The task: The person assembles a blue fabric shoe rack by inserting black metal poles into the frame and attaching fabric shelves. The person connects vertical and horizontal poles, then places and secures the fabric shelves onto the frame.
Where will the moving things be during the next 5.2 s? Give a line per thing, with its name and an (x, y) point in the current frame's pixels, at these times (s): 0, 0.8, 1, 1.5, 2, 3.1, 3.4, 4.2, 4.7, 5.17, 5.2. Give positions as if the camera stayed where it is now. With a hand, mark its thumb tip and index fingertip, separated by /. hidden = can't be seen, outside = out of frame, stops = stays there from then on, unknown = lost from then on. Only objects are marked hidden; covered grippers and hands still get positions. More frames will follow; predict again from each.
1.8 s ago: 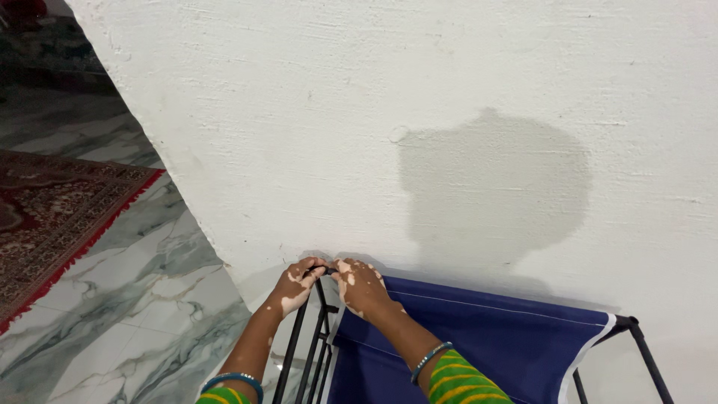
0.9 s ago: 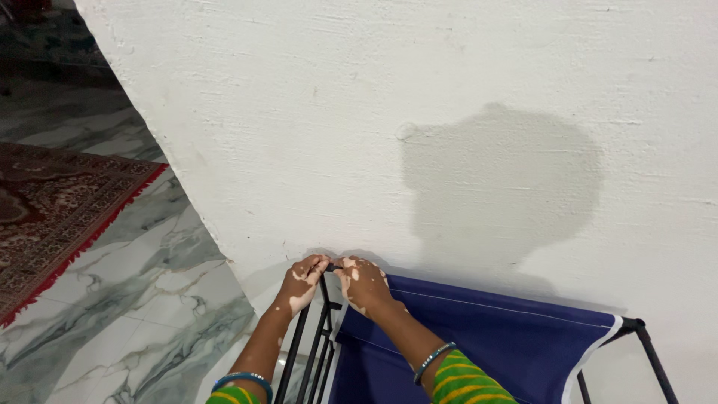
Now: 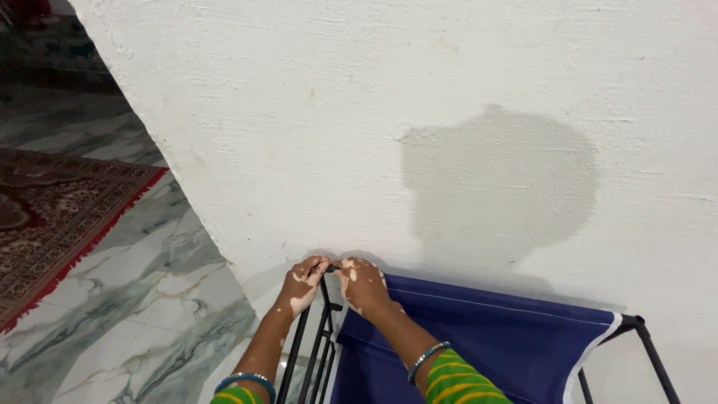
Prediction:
blue fabric shelf with poles: (463, 352) (458, 351) (458, 352) (457, 350) (457, 349) (533, 341) (527, 338) (527, 332) (528, 338) (529, 347) (527, 348)
black metal rack frame: (319, 331) (318, 330) (318, 331) (315, 330) (319, 329) (410, 297) (407, 298) (404, 299) (410, 301) (333, 324) (333, 324)
left hand: (324, 263)/(326, 261) (325, 262)/(323, 261) (324, 261)/(323, 261) (325, 262)/(324, 261) (327, 261)/(326, 260) (628, 292)/(616, 289) (644, 299)/(626, 298) (638, 296)/(622, 300) (642, 298)/(629, 295) (600, 314)/(620, 292) (596, 315)/(618, 294)
right hand: (337, 272)/(341, 268) (343, 271)/(348, 263) (347, 271)/(350, 266) (342, 271)/(344, 270) (342, 270)/(345, 268) (691, 284)/(692, 279) (701, 299)/(696, 306) (695, 294)/(690, 302) (704, 297)/(701, 304) (665, 315)/(689, 299) (658, 317)/(682, 299)

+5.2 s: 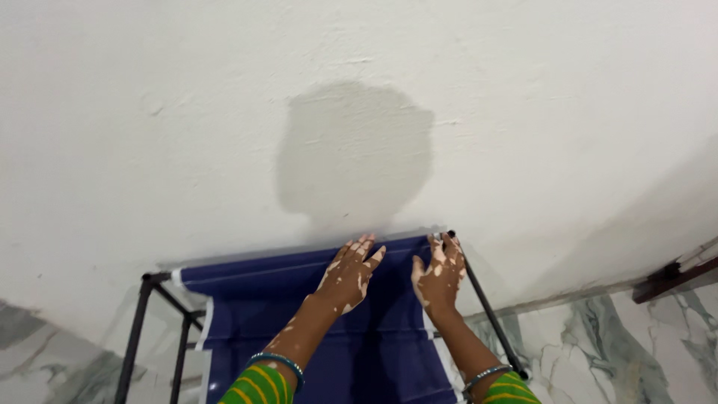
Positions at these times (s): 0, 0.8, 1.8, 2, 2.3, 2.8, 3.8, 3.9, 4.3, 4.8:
blue fabric shelf with poles: (316, 323) (263, 362) (274, 358) (282, 351) (279, 345) (266, 342) (266, 359) stops
left hand: (369, 271)/(384, 247) outside/(220, 368) outside/(270, 386) outside/(272, 387) outside/(272, 384) outside (414, 402)/(422, 358) outside/(423, 367) (402, 391)/(425, 364) (407, 396)/(436, 367)
right hand: (417, 257)/(431, 237) (257, 393)/(254, 357) (305, 391)/(306, 371) (350, 371)/(363, 353) (409, 353)/(443, 351) (408, 364)/(414, 359) (435, 369)/(419, 374) (435, 370)/(417, 376) (436, 373)/(418, 373) (475, 396)/(475, 381)

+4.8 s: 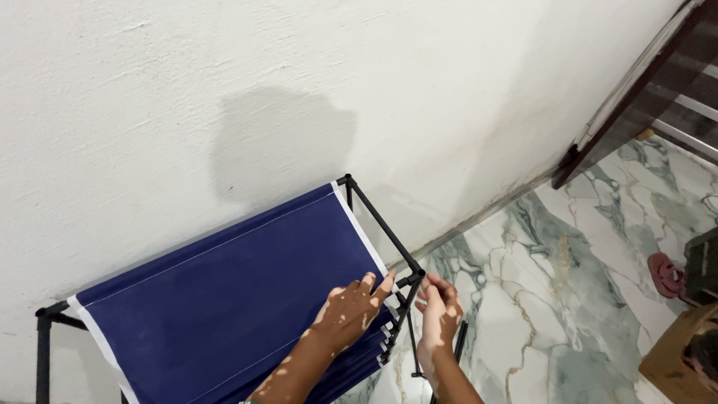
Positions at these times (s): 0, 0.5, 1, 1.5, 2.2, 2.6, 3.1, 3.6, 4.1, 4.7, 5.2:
blue fabric shelf with poles: (236, 309) (231, 313) (231, 310) (232, 310) (227, 309) (225, 306) (229, 309) (227, 307) (231, 309) (211, 328) (191, 327)
black metal rack frame: (67, 361) (65, 364) (65, 359) (65, 360) (61, 358) (57, 359) (60, 362) (56, 359) (52, 363) outside outside
left hand: (372, 302)/(389, 270) (370, 303)/(389, 273) (371, 307)/(387, 276) (366, 310)/(384, 279) (375, 302)/(385, 287) (377, 298)/(382, 275) (378, 308)/(360, 300) (381, 308)/(359, 303) (378, 312)/(363, 307) (344, 321)/(318, 317) (213, 358)/(200, 360)
right hand: (431, 285)/(430, 276) (420, 271)/(409, 265) (406, 282)/(409, 266) (391, 294)/(409, 264) (399, 288)/(410, 267) (396, 289)/(411, 267) (412, 254)/(401, 253) (393, 225)/(371, 247) (394, 228)/(370, 249) (360, 236)/(369, 224) (240, 310)/(245, 298)

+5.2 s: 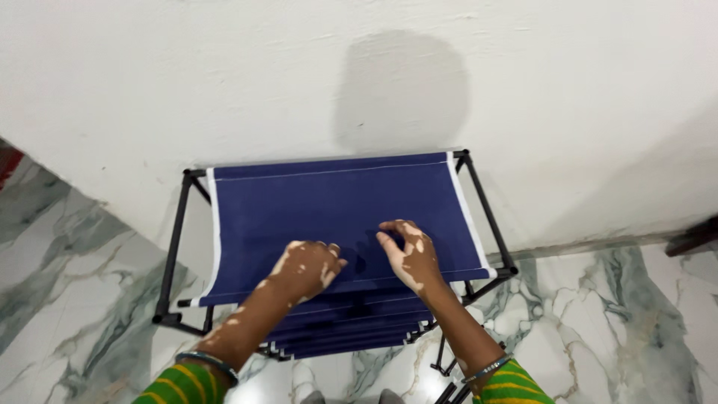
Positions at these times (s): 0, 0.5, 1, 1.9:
blue fabric shelf with poles: (342, 230) (321, 240) (321, 250) (315, 251)
left hand: (344, 263)/(331, 261) (194, 275)/(182, 282) (106, 320)/(112, 300) (111, 303)/(133, 311)
right hand: (381, 233)/(384, 226) (227, 296)/(225, 287) (161, 320)/(153, 303) (146, 322)/(144, 314)

